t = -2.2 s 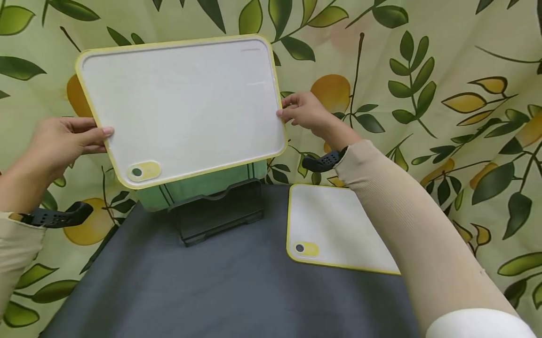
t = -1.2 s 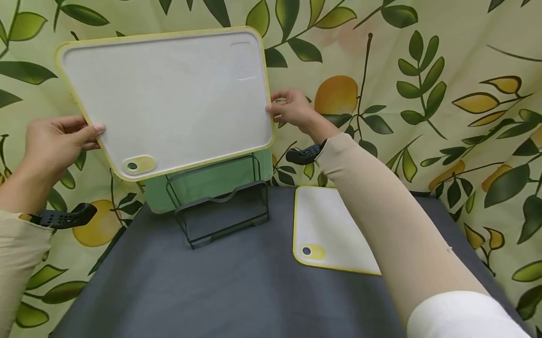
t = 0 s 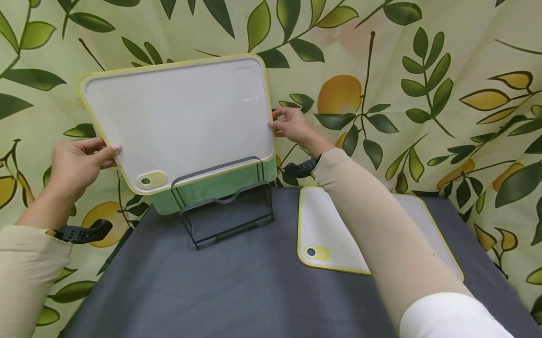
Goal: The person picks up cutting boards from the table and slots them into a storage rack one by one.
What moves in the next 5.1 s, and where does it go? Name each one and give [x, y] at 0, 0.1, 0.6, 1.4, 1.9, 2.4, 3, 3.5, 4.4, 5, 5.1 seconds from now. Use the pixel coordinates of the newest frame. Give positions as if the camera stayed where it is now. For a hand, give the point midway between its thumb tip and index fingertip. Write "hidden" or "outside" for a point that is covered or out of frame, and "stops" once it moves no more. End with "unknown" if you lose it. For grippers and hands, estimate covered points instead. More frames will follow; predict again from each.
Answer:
large white cutting board with yellow rim: [185, 125] [185, 127] [188, 135] [195, 149] [197, 155] [200, 163] [203, 168] stops
left hand: [121, 142] [120, 142] [121, 152] [131, 168] [139, 173] [142, 182] [148, 190] [135, 186] [181, 195] [231, 200] [242, 200]
right hand: [272, 120] [271, 122] [272, 130] [272, 142] [274, 148] [273, 157] [274, 162] [290, 161] [347, 205] [378, 215] [384, 214]

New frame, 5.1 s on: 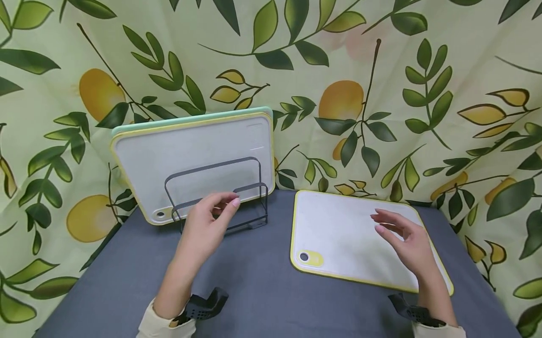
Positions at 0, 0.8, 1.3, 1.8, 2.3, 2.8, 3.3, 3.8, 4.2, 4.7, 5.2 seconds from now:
left hand: [240, 200] [303, 212] [298, 224] [300, 225] [299, 224] [301, 224] [303, 225] [305, 227] [300, 224] stops
right hand: [381, 221] [382, 223] [381, 224] [401, 229] [433, 240] [440, 244] [440, 246] stops

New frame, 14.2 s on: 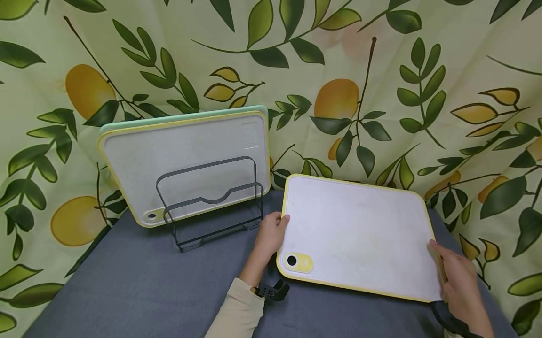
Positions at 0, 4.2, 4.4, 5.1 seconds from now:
smaller white cutting board with yellow rim: [358, 236] [320, 216] [313, 212] [284, 199]
left hand: [291, 220] [236, 214] [228, 212] [195, 206]

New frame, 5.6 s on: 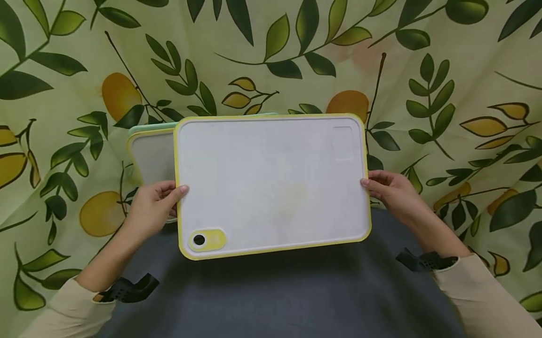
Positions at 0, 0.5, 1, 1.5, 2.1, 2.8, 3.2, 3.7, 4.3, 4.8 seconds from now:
smaller white cutting board with yellow rim: [274, 184] [250, 169] [236, 152] [227, 139] [214, 126] [208, 131] [207, 137] [209, 144] [210, 152] [212, 161]
left hand: [188, 189] [163, 179] [148, 162] [141, 149] [129, 137] [124, 142] [126, 147] [127, 156] [129, 165] [133, 176]
right hand: [365, 179] [343, 160] [329, 145] [321, 131] [309, 120] [299, 126] [297, 131] [293, 136] [295, 140] [295, 151]

